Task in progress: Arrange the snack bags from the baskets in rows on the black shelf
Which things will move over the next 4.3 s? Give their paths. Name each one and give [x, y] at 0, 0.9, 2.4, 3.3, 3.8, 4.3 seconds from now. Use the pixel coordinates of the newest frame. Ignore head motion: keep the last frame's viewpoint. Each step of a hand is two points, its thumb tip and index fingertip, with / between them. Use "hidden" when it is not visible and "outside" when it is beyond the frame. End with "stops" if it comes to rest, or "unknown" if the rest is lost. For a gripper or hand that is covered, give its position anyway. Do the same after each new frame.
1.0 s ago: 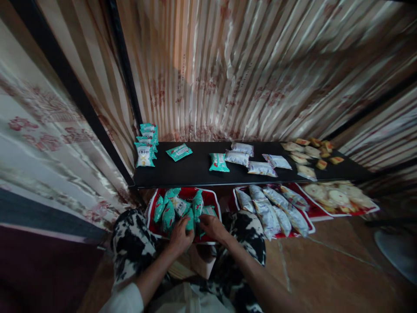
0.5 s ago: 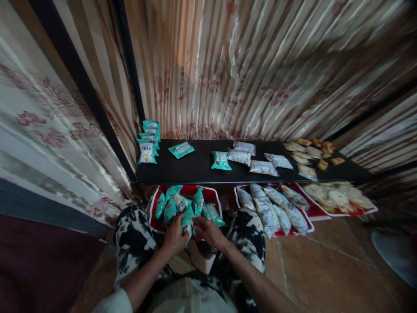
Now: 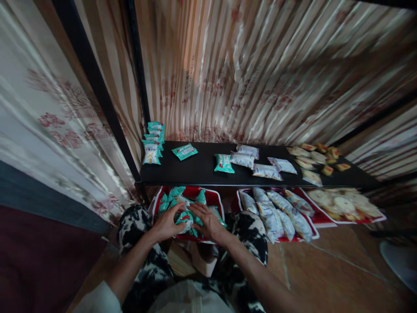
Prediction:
teal snack bag: [185, 220] [166, 168] [151, 162] stops
left hand: [184, 224]/[186, 204] [161, 184]/[159, 174] [156, 178]/[150, 167] [172, 172]/[176, 167] [179, 166]/[174, 158] [184, 161]/[182, 157]
right hand: [193, 226]/[187, 208] [167, 172]/[169, 167] [154, 165]/[158, 158] [193, 156]/[188, 150] [195, 154]/[192, 154] [198, 152]/[196, 154]

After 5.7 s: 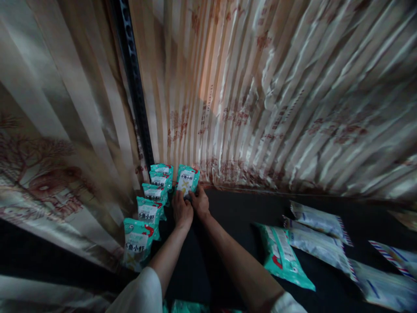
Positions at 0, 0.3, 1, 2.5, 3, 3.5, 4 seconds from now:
teal snack bag: [187, 181] [181, 182] [179, 179] stops
teal snack bag: [283, 255] [283, 255] [283, 255] [271, 295] outside outside [206, 249]
left hand: [184, 201]/[183, 191] [181, 202]/[178, 193] [180, 201]/[179, 191] outside/[263, 293] outside/[246, 310] outside [201, 262]/[195, 236]
right hand: [190, 192]/[192, 186] [186, 193]/[187, 185] [184, 191]/[189, 183] outside/[274, 291] outside outside [210, 268]/[210, 257]

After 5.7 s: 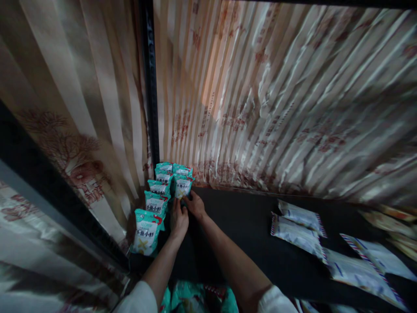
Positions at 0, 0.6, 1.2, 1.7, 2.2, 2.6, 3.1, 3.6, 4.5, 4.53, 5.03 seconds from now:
teal snack bag: outside outside outside outside outside outside [200, 250] [188, 208] [182, 197] stops
left hand: [183, 208]/[180, 199] [191, 236]/[197, 229] outside outside outside outside/[216, 294] [190, 269]/[189, 248] [185, 235]/[183, 220] [180, 224]/[179, 210] [180, 224]/[179, 210] [182, 231]/[179, 213]
right hand: [184, 197]/[185, 193] [204, 219]/[203, 212] outside outside outside outside [208, 266]/[206, 252] [192, 217]/[193, 212] [184, 206]/[185, 201] [184, 206]/[185, 201] [185, 211]/[189, 201]

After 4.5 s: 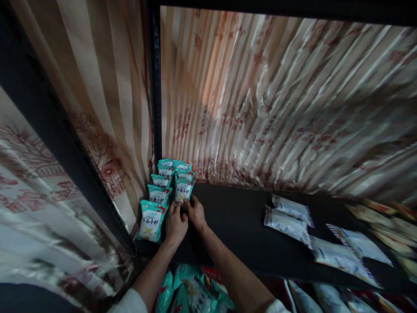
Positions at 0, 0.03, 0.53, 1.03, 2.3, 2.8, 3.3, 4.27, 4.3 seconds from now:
left hand: [182, 214]/[181, 202] [182, 215]/[181, 202] [184, 220]/[181, 205] [180, 207]/[176, 198] [173, 193]/[172, 186] [178, 189]/[176, 182] [174, 188]/[176, 184] [174, 203]/[174, 195] [175, 204]/[175, 196]
right hand: [186, 199]/[186, 195] [186, 199]/[186, 195] [187, 203]/[190, 194] [196, 215]/[194, 208] [197, 220]/[194, 214] [197, 220]/[194, 216] stops

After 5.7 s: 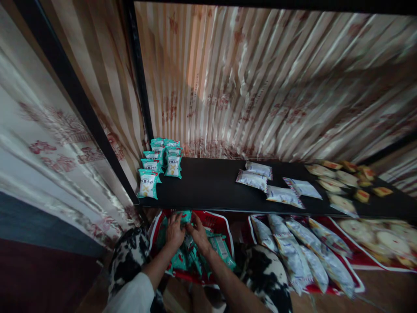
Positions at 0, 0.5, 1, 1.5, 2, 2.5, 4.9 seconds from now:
teal snack bag: [184, 218] [192, 226] [198, 232] [195, 230] [193, 216] [187, 190] [171, 171]
left hand: [182, 227]/[183, 214] [182, 229]/[188, 218] [186, 230]/[192, 218] [183, 224]/[184, 216] [180, 220]/[178, 218] [173, 205]/[173, 195] [172, 187]/[170, 174]
right hand: [188, 223]/[188, 216] [204, 231]/[205, 228] unknown

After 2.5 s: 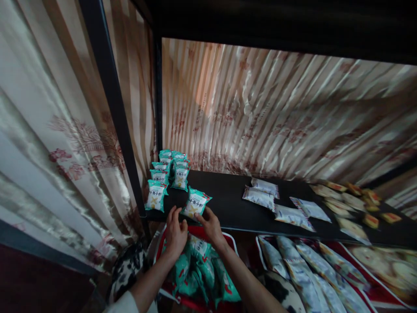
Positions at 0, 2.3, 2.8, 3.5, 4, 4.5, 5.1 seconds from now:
teal snack bag: [195, 204] [178, 182] stops
left hand: [182, 221]/[182, 210] [180, 200]/[178, 187] [180, 201]/[178, 188] [181, 203]/[179, 189] [179, 201]/[177, 189] [179, 208]/[181, 198] [181, 268]/[180, 254]
right hand: [196, 213]/[197, 207] [189, 175]/[179, 178] [191, 170]/[183, 169] [192, 184]/[187, 183] [181, 189]/[183, 184] [194, 202]/[194, 197] [195, 270]/[191, 266]

